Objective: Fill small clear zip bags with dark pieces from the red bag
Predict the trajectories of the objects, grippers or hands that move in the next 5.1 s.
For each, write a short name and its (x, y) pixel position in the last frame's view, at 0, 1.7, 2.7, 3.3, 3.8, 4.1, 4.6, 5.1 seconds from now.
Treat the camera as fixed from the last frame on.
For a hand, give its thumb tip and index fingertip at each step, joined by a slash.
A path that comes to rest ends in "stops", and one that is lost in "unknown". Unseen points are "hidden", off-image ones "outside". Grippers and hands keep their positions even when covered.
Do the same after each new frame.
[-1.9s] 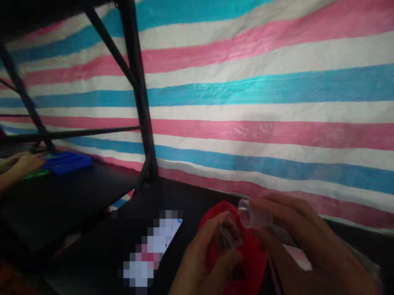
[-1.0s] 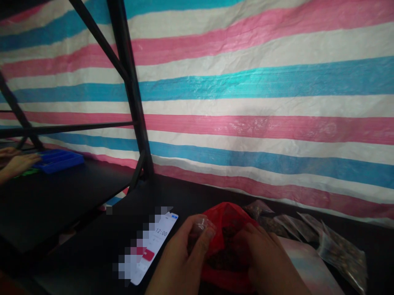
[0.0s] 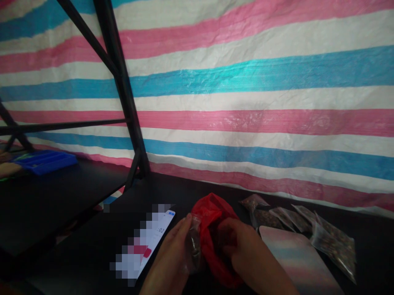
small clear zip bag of dark pieces: (193, 244) (225, 240) (206, 224) (205, 228) (205, 229) (202, 231) (202, 232) (202, 238)
small clear plastic scoop cup: hidden (242, 233) (229, 209) (234, 226) (225, 228) (223, 229) hidden hidden
red plastic bag: (215, 236) (210, 243) (210, 243) (210, 243) (210, 243) (210, 243) (210, 243) (213, 248)
left hand: (198, 216)/(202, 217) (239, 243)/(234, 219) (211, 223)/(209, 206) (209, 226)/(207, 210) (209, 218)/(209, 215) (205, 213)/(207, 216) (209, 219)/(207, 219) (207, 211)/(209, 225)
right hand: (230, 253)/(213, 237) (242, 240)/(225, 224) (229, 212)/(215, 204) (249, 238)/(227, 226) (232, 230)/(216, 226) (232, 236)/(214, 226) (239, 239)/(216, 229) (233, 239)/(214, 228)

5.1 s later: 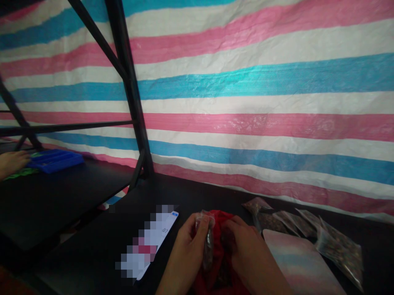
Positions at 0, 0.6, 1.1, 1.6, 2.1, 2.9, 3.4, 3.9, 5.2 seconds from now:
small clear zip bag of dark pieces: (206, 239) (199, 232) (208, 228) (212, 234) (209, 232) (191, 222) (207, 231) (212, 244) (196, 239)
small clear plastic scoop cup: hidden hidden (227, 222) (221, 228) (221, 219) hidden hidden hidden (232, 238)
red plastic bag: (218, 250) (214, 250) (216, 244) (216, 244) (216, 244) (216, 244) (216, 244) (216, 244) (226, 236)
left hand: (211, 212)/(213, 226) (198, 208)/(201, 222) (211, 225)/(213, 214) (206, 236)/(213, 217) (205, 232)/(212, 219) (175, 212)/(190, 196) (215, 216)/(213, 204) (225, 225)/(223, 211) (214, 246)/(207, 218)
right hand: (237, 242)/(217, 231) (231, 251)/(216, 236) (233, 228)/(225, 215) (228, 235)/(205, 229) (227, 217)/(208, 215) (240, 259)/(220, 253) unknown

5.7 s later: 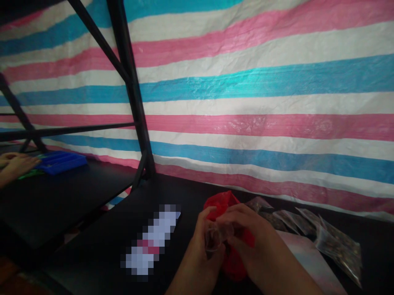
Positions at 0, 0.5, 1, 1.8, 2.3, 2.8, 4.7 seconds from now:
small clear zip bag of dark pieces: (212, 240) (204, 233) (209, 247) (308, 273) (311, 276) (311, 276) outside
small clear plastic scoop cup: (226, 230) (234, 215) (233, 221) (231, 231) stops
left hand: (224, 242)/(215, 209) (216, 233)/(206, 204) (203, 215)/(195, 190) (206, 213)/(206, 208) (201, 212)/(202, 211) (202, 216)/(205, 216) (209, 219)/(216, 222)
right hand: (230, 237)/(215, 233) (232, 219)/(221, 211) (208, 230)/(203, 231) (301, 239)/(299, 250) (321, 228)/(308, 230) (312, 231)/(304, 237) (374, 223)/(377, 217)

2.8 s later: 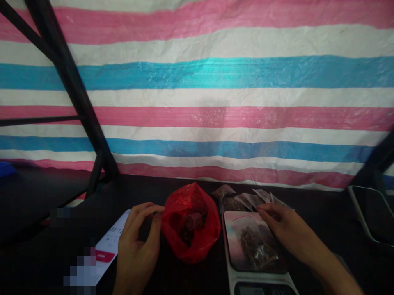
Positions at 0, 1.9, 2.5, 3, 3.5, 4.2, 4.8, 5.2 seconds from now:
small clear zip bag of dark pieces: (256, 245) (308, 211) (286, 210) (257, 242) (256, 246) (256, 246) (257, 249) (227, 224)
left hand: (158, 213)/(163, 212) (163, 215)/(169, 217) (205, 229)/(216, 240) (208, 236)/(220, 248) (225, 247)/(232, 227) (212, 227)/(221, 229) (195, 219)/(201, 229) (213, 233)/(209, 215)
right hand: (258, 209)/(254, 214) (293, 194)/(296, 189) (286, 192)/(292, 196) (251, 207)/(252, 213) (266, 210)/(264, 214) (272, 202)/(269, 209) (251, 217)/(247, 219) (236, 220)/(239, 228)

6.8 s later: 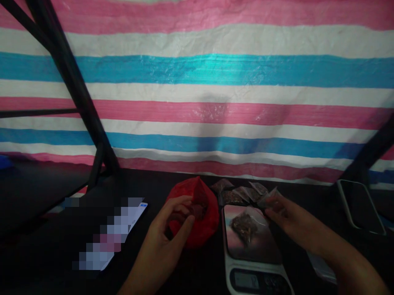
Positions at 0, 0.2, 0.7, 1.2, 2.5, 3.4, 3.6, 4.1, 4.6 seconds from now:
small clear zip bag of dark pieces: (247, 226) (247, 226) (247, 226) (247, 226) (241, 192) (212, 221) (206, 222) (207, 220) (173, 208)
left hand: (192, 212)/(192, 200) (178, 206)/(177, 199) (163, 206)/(159, 202) (160, 207)/(156, 204) (166, 209)/(165, 205) (223, 226)/(217, 200) (214, 226)/(212, 199) (206, 226)/(211, 208) (183, 210)/(180, 201)
right hand: (265, 207)/(263, 207) (270, 199)/(267, 199) (261, 211)/(261, 219) (260, 210)/(259, 217) (253, 188)/(249, 195) (218, 228)/(211, 220) (222, 225)/(207, 225) (233, 208)/(228, 212) unknown

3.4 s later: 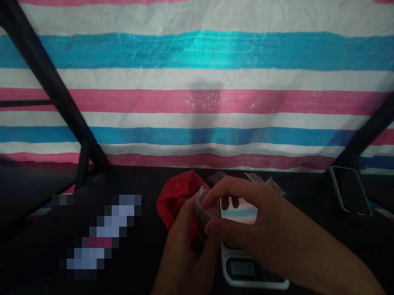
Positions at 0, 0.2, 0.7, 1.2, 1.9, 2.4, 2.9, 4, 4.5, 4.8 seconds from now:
small clear zip bag of dark pieces: (204, 215) (198, 216) (200, 214) (164, 204) (159, 201) (156, 202) (193, 203) (244, 220) stops
left hand: (216, 219)/(210, 193) (207, 220)/(204, 192) (199, 220)/(204, 201) (175, 205)/(171, 196) (170, 203)/(167, 195) (167, 204)/(165, 196) (201, 214)/(196, 187) (206, 193)/(203, 177) unknown
right hand: (209, 222)/(200, 214) (214, 218)/(197, 220) (226, 200)/(220, 205) unknown

